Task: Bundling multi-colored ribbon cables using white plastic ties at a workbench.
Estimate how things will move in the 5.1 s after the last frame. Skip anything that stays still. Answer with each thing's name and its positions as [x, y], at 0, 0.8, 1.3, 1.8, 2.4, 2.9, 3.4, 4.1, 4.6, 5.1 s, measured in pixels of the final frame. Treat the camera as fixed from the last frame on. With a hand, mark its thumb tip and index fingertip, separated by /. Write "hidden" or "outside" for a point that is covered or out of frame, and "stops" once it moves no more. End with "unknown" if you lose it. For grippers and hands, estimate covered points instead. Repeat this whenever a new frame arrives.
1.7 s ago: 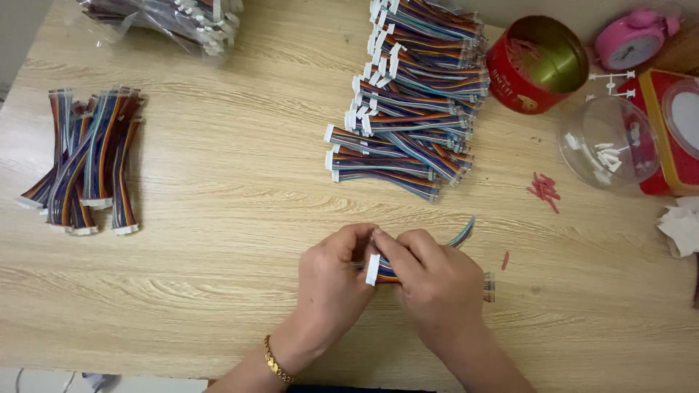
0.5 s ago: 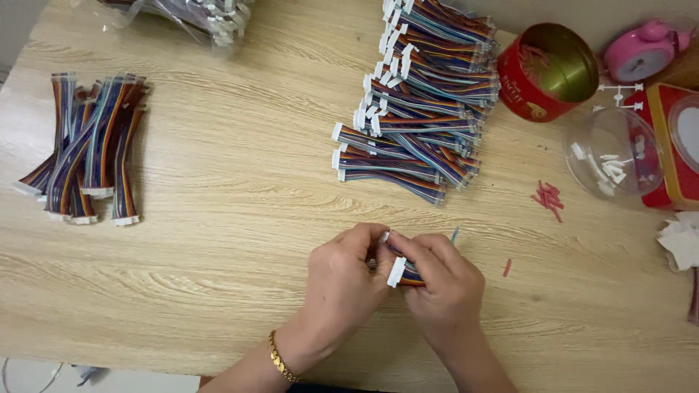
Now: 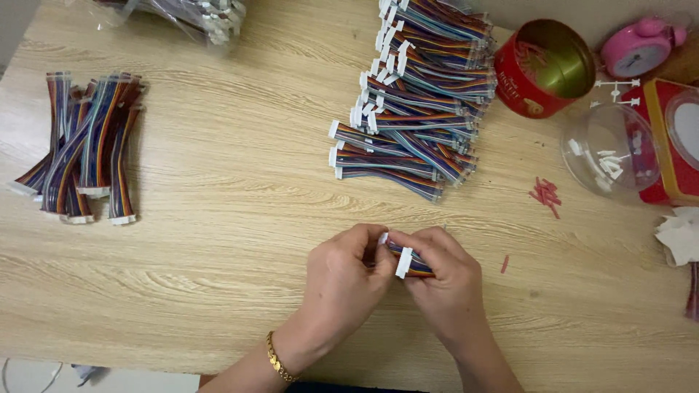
rainbow ribbon cable with white connector: [423, 265] [417, 266] [451, 255] [461, 267] [470, 245] [493, 260] [472, 254] [529, 250] [512, 262] [524, 256]
rainbow ribbon cable with white connector: [396, 247] [410, 250] [409, 237] [415, 236] [393, 233] [384, 255] [385, 256] [377, 295] stops
left hand: [387, 243]/[385, 236] [386, 243]/[386, 232] [372, 231]/[381, 227] [379, 242]/[388, 236] [350, 233]/[357, 227] [338, 246]/[345, 244] [337, 249]/[343, 247] unknown
right hand: [397, 268]/[393, 232] [404, 266]/[392, 233] [424, 263]/[436, 242] [403, 257]/[422, 263] [448, 248]/[455, 244] [465, 258]/[470, 229] [445, 266]/[450, 260] [502, 246]/[506, 233] [494, 258]/[510, 262] [505, 255]/[515, 248]

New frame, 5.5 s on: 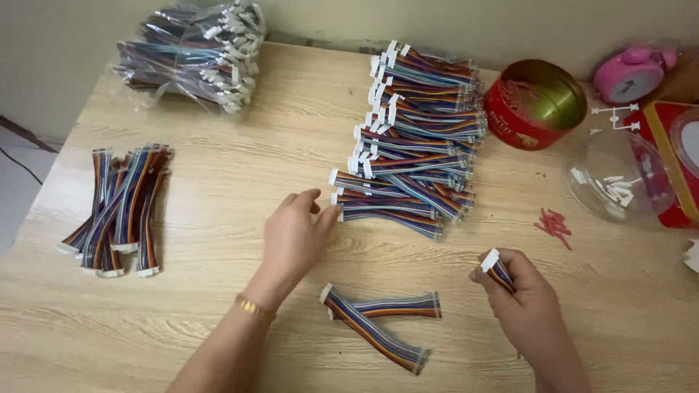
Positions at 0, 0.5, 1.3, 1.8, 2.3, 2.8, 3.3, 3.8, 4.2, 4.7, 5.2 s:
rainbow ribbon cable with white connector: [505, 279] [483, 297] [456, 288] [435, 288] [463, 300] [445, 311] [443, 304] [419, 291] [413, 291] [419, 298] [423, 300]
rainbow ribbon cable with white connector: hidden [409, 169] [413, 251] [402, 272] [422, 265] [426, 258] [426, 253] [433, 268] [427, 276] [419, 281] [426, 284]
small red plastic clip: hidden hidden [420, 271] [399, 284] [401, 284] [403, 284] [405, 283] hidden hidden hidden [389, 286]
left hand: [337, 208]/[320, 195] [366, 181]/[376, 163] [371, 249]/[378, 235] [384, 268]/[392, 254] [375, 261]/[380, 250] [372, 261]/[376, 248] [366, 259]/[372, 247] [376, 270]/[378, 255] [382, 282]/[381, 254] [380, 283]/[377, 253] [375, 279]/[383, 267]
right hand: [480, 277]/[481, 265] [453, 283]/[452, 265] [416, 289]/[421, 256] [399, 293]/[404, 265] [440, 266]/[437, 261] [428, 271]/[422, 266] [409, 299]/[404, 264] [410, 302]/[391, 255] [399, 305]/[386, 261] [390, 310]/[387, 271] [396, 311]/[393, 271]

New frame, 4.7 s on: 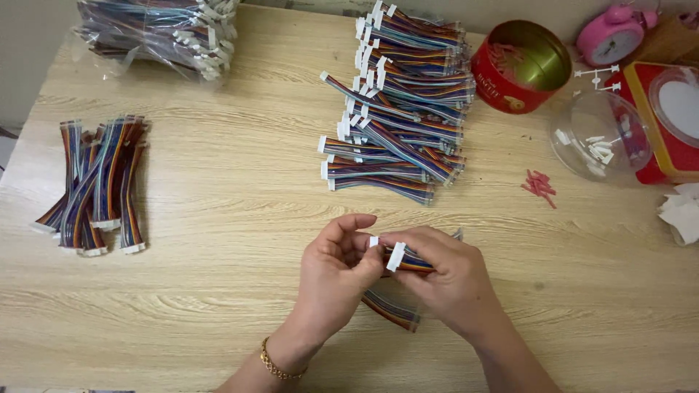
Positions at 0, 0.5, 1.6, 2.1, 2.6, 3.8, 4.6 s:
rainbow ribbon cable with white connector: [418, 261] [422, 263] [526, 238] stops
rainbow ribbon cable with white connector: [417, 246] [424, 248] [413, 233] [433, 239] [441, 237] [409, 244] [411, 241]
small red plastic clip: hidden [386, 251] [371, 228] hidden hidden [377, 243] [381, 240]
left hand: [378, 250]/[374, 221] [373, 247]/[381, 234] [367, 232]/[368, 221] [379, 248]/[377, 231] [376, 248]/[373, 224] [373, 247]/[379, 230] [376, 246]/[380, 234]
right hand: [389, 275]/[385, 237] [395, 276]/[391, 236] [446, 237]/[453, 212] [387, 243]/[389, 241] [384, 247]/[394, 240] [383, 242]/[385, 245] [388, 248]/[387, 245]

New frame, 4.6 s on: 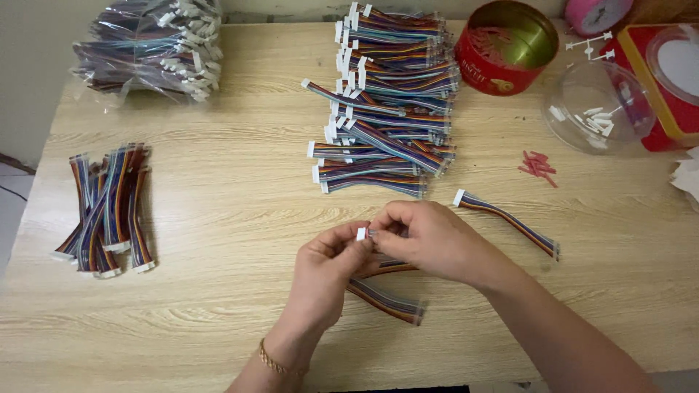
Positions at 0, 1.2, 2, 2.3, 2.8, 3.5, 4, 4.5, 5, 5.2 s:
rainbow ribbon cable with white connector: [510, 219] [510, 219] [486, 207] [486, 206] [443, 255] [437, 241] [440, 243] [440, 245] [438, 248] [435, 250]
rainbow ribbon cable with white connector: [399, 233] [422, 248] [394, 219] [402, 221] [423, 227] [416, 223] [415, 227] [413, 234] [407, 230] [406, 234]
small red plastic clip: [369, 235] [362, 241] hidden hidden hidden [367, 244] [371, 250] [375, 252] [372, 252] [368, 252]
left hand: [365, 241]/[369, 229] [346, 231]/[363, 230] [331, 223]/[338, 216] [338, 226]/[342, 218] [360, 235]/[364, 225] [365, 251]/[370, 239] [370, 259]/[376, 246] [366, 254]/[376, 242] [366, 256]/[374, 248] [363, 252]/[370, 244]
right hand: [374, 242]/[375, 239] [368, 257]/[356, 227] [477, 209]/[481, 197] [476, 206]/[481, 197] [391, 256]/[404, 253] [381, 250]/[395, 247] [383, 258]/[396, 258] [388, 256]/[397, 254] [382, 260]/[396, 259] [378, 257]/[394, 257]

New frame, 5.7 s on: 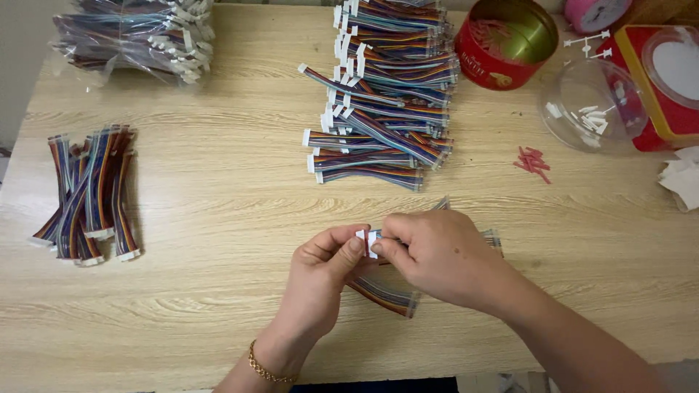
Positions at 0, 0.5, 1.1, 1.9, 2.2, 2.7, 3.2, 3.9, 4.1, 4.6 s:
rainbow ribbon cable with white connector: [438, 242] [436, 243] [440, 242] [436, 245] [397, 234] [396, 240] [394, 242] [399, 249] [400, 249] [398, 254]
rainbow ribbon cable with white connector: [406, 228] [404, 225] [408, 234] [413, 222] [417, 219] [403, 232] [402, 234] [412, 232] stops
right hand: [379, 247]/[398, 250] [379, 252]/[395, 254] [381, 246]/[396, 248] [373, 249]/[389, 244] [370, 257]/[365, 216] [371, 261]/[359, 224] [371, 261]/[358, 225] [383, 265]/[365, 227] stops

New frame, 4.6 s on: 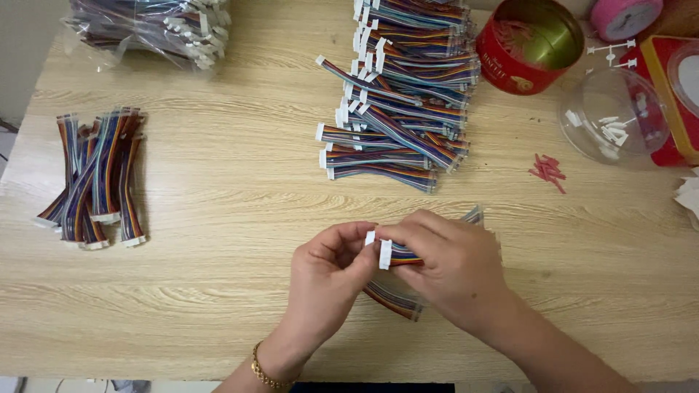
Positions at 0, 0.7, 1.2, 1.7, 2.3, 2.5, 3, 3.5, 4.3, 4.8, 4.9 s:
rainbow ribbon cable with white connector: [413, 255] [426, 248] [452, 247] [458, 255] [456, 251] [457, 256] [445, 256] [433, 247] [440, 249] [443, 256] [445, 260]
rainbow ribbon cable with white connector: [428, 237] [418, 233] [416, 237] [419, 237] [409, 246] [408, 250] [404, 248] [404, 241] [412, 236] stops
small red plastic clip: [377, 239] [374, 232] [381, 237] [385, 250] [384, 253] [386, 258] [380, 250] [380, 245] [384, 253] stops
left hand: [374, 246]/[379, 230] [371, 239]/[375, 226] [375, 248]/[379, 232] [381, 260]/[384, 246] [375, 248]/[384, 243] [379, 254]/[386, 250] [370, 243]/[382, 240] [364, 237]/[378, 234] [371, 245]/[384, 244] [379, 254]/[388, 251] [381, 257]/[389, 254]
right hand: [393, 270]/[381, 231] [395, 253]/[408, 249] [394, 250]/[409, 251] [399, 261]/[417, 262] [398, 258]/[413, 257] [399, 262]/[417, 262] [394, 255]/[405, 259] [397, 253]/[407, 259] [394, 254]/[415, 256] [393, 260]/[411, 262] [392, 262]/[411, 263]

